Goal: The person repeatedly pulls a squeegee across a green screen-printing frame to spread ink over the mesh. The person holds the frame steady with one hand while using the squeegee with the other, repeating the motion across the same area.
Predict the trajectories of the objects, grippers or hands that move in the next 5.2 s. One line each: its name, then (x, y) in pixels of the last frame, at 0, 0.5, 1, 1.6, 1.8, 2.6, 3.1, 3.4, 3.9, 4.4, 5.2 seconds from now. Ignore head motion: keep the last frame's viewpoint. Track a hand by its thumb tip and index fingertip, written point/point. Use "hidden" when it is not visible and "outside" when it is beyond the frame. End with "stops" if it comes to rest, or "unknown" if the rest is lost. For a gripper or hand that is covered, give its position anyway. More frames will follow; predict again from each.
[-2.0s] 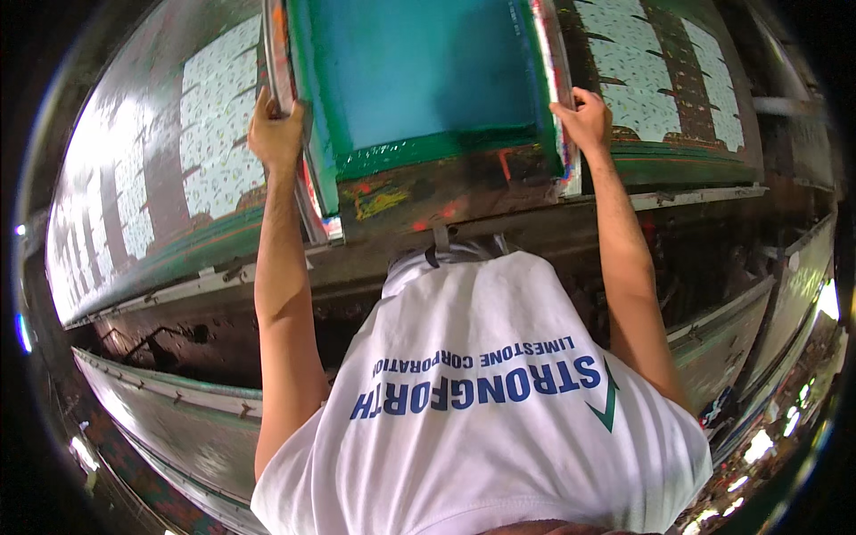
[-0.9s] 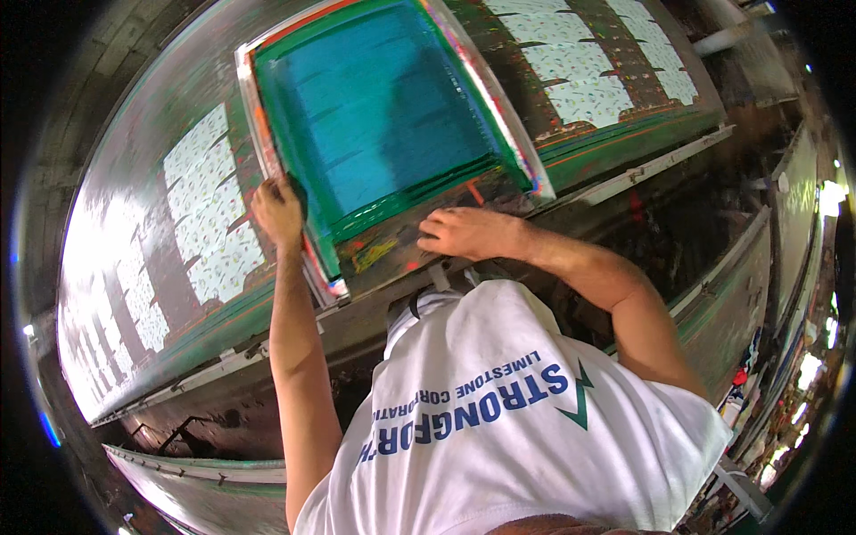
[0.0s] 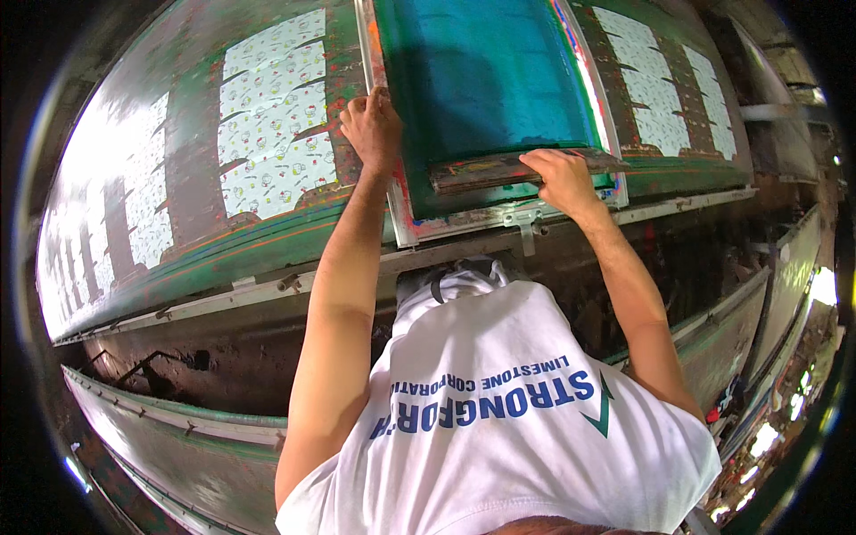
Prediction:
green screen-printing frame: (487, 87) (482, 78) (480, 75) (479, 76) (479, 74) (485, 82) (481, 80) (479, 76) (437, 69) (269, 118) (278, 134)
paint-stained wooden squeegee: (522, 170) (493, 43) outside (482, 26) (506, 92) (523, 190) (521, 200) (521, 200) (458, 194) (261, 232) (287, 251)
left hand: (384, 99)/(380, 88) (378, 113)/(372, 91) (376, 123)/(375, 95) (374, 120)/(373, 95) (378, 114)/(374, 91) (386, 103)/(375, 87) (383, 114)/(367, 93) (385, 115)/(370, 94) (326, 92)/(297, 68) (184, 145)/(165, 132) (198, 177)/(180, 167)
right hand: (544, 177)/(523, 156) (496, 45)/(484, 38) outside (491, 26)/(475, 20) (512, 89)/(502, 88) (537, 196)/(519, 178) (552, 210)/(535, 182) (595, 134)/(602, 130) (583, 125)/(593, 113) (416, 123)/(444, 103) (400, 158)/(422, 142)

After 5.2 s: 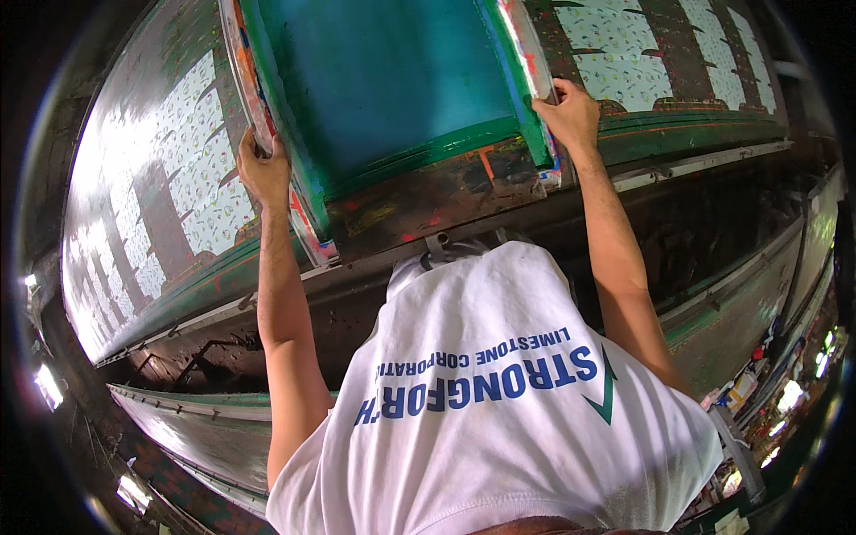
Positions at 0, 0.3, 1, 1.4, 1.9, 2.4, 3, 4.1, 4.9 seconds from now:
green screen-printing frame: (395, 74) (392, 82) (392, 74) (384, 81) (378, 75) (378, 65) (381, 70) stops
paint-stained wooden squeegee: (435, 201) (441, 200) (432, 181) (437, 180) (429, 134) outside outside (438, 160) (441, 199)
left hand: (277, 135)/(250, 127) (282, 140)/(259, 130) (283, 124)/(275, 115) (288, 125)/(284, 107) (289, 126)/(285, 109) (286, 138)/(280, 119) (283, 142)/(279, 121) (290, 123)/(284, 106) (291, 135)/(277, 117)
right hand: (536, 101)/(551, 86) (531, 100)/(550, 79) (460, 191)/(431, 172) (469, 186)/(439, 164) (447, 148)/(422, 120) outside outside (458, 171)/(434, 158) (538, 86)/(564, 77)

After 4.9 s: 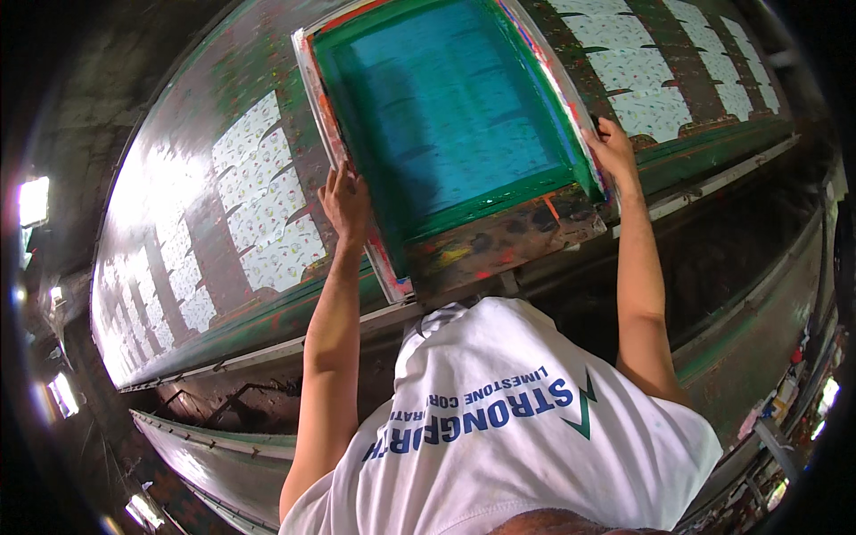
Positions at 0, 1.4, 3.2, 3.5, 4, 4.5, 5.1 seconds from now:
green screen-printing frame: (444, 120) (267, 220) (276, 213) stops
paint-stained wooden squeegee: (502, 241) (324, 301) (335, 286) (329, 276) (291, 205) (247, 115) (247, 123)
left hand: (359, 179)/(344, 161) (220, 247)/(195, 240) (232, 252)/(227, 240) (232, 247)/(226, 236) (232, 252)/(225, 239) (230, 259)/(223, 245) (230, 259)/(223, 244)
right hand: (581, 129)/(599, 118) (374, 201)/(397, 168) (320, 304)/(303, 292) (319, 294)/(297, 281) (287, 214)/(274, 205) (257, 113)/(254, 108) (261, 115)/(259, 114)

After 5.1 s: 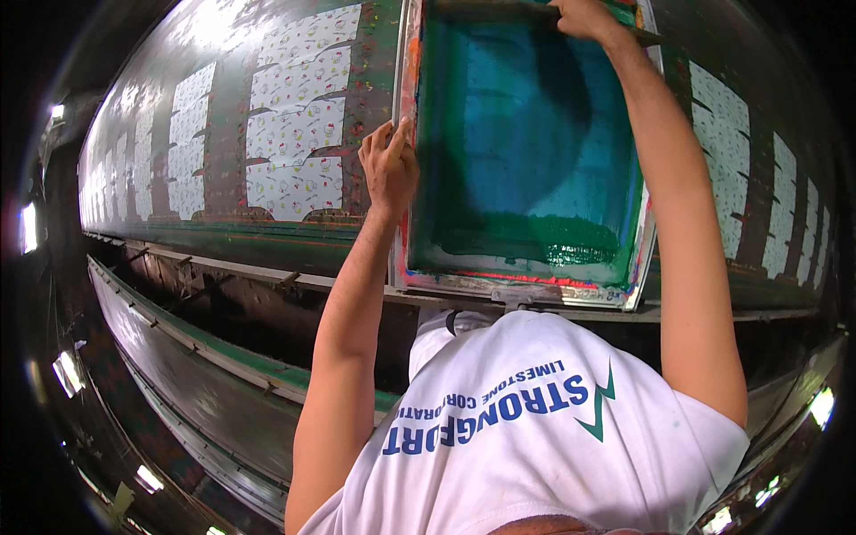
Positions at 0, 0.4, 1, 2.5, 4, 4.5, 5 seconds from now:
green screen-printing frame: (530, 134) (531, 123) (533, 126) (456, 102) (308, 133) stops
paint-stained wooden squeegee: (542, 13) (541, 177) (539, 246) (442, 257) (304, 253) (282, 254) (288, 241)
left hand: (403, 142)/(408, 119) (409, 136)/(414, 110) (415, 128)/(417, 105) (330, 106)/(315, 77) (236, 152)/(226, 141) (239, 155)/(231, 138) (244, 147)/(242, 131)
right hand: (565, 23)/(551, 15) (567, 179)/(546, 165) (563, 260)/(546, 237) (600, 196)/(629, 184) (420, 185)/(453, 166) (326, 240)/(329, 219) (308, 251)/(295, 234)

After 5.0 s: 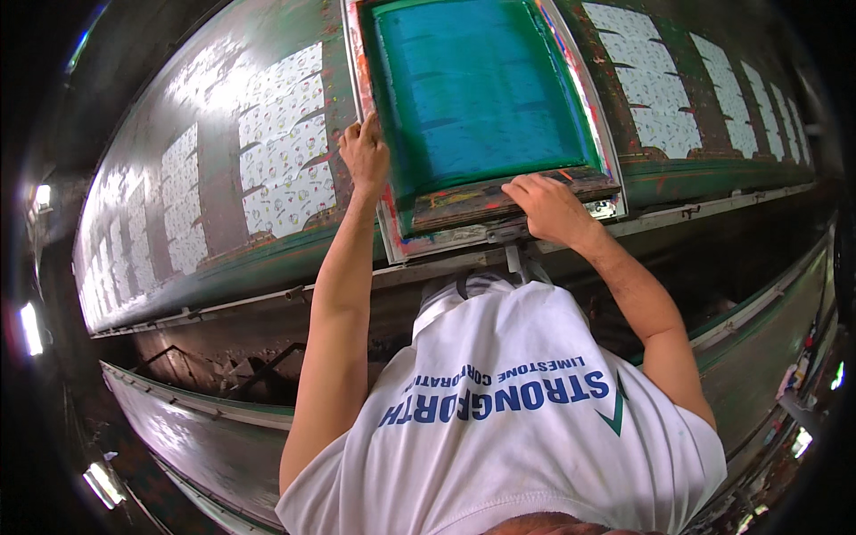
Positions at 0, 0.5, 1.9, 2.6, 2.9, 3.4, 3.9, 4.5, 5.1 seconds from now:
green screen-printing frame: (479, 104) (477, 96) (476, 102) (473, 101) (477, 98) (477, 105) (471, 101) (355, 109) (282, 168)
paint-stained wooden squeegee: (508, 199) (518, 190) outside (510, 173) (510, 180) (511, 221) (512, 226) (369, 225) (301, 264)
left hand: (376, 131)/(374, 113) (384, 125)/(380, 108) (373, 148)/(371, 123) (378, 132)/(376, 114) (381, 127)/(377, 111) (384, 129)/(373, 113) (379, 135)/(356, 117) (263, 126)/(240, 111) (222, 192)/(199, 182)
right hand: (530, 207)/(511, 191) (544, 191)/(522, 178) outside (525, 168)/(506, 162) (531, 180)/(508, 168) (535, 236)/(514, 210) (591, 149)/(606, 143) (500, 136)/(519, 124) (397, 172)/(426, 153)

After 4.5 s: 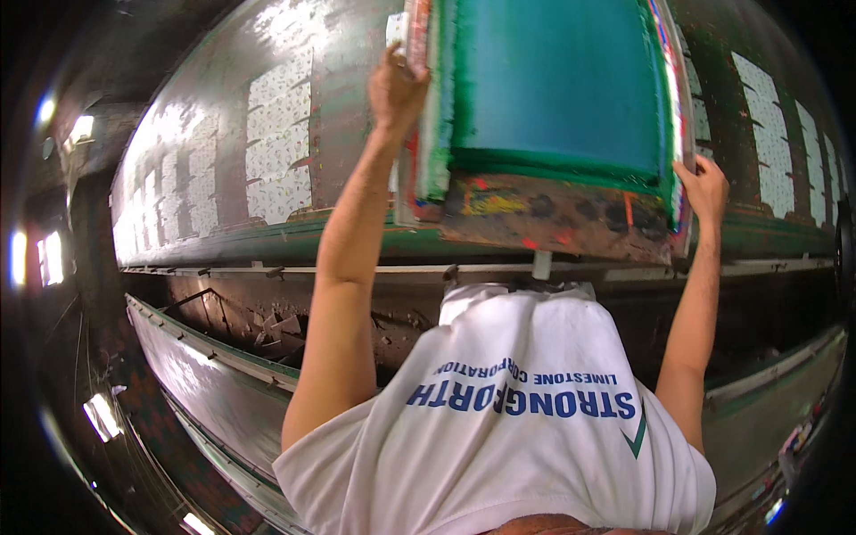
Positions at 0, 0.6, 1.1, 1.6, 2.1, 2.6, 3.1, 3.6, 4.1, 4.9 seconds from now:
green screen-printing frame: (555, 87) (444, 123) (452, 121) (453, 125) (455, 122) (443, 116) (440, 110) (443, 110) (446, 107) (438, 110)
paint-stained wooden squeegee: (559, 217) (456, 240) (462, 239) (461, 240) (455, 232) (459, 225) (458, 141) (449, 3) outside (461, 212)
left hand: (426, 69)/(399, 44) (343, 134)/(312, 117) (343, 142)/(321, 127) (347, 142)/(339, 127) (348, 137)/(347, 124) (357, 133)/(355, 122) (356, 140)/(352, 124) (355, 149)/(348, 128) (355, 150)/(347, 128) (359, 134)/(356, 122)
right hand: (677, 163)/(689, 155) (580, 166)/(606, 154) (571, 173)/(593, 161) (545, 193)/(567, 167) (482, 250)/(461, 225) (494, 231)/(469, 210) (478, 148)/(460, 131) (463, 6)/(454, 1) outside (480, 211)/(463, 198)

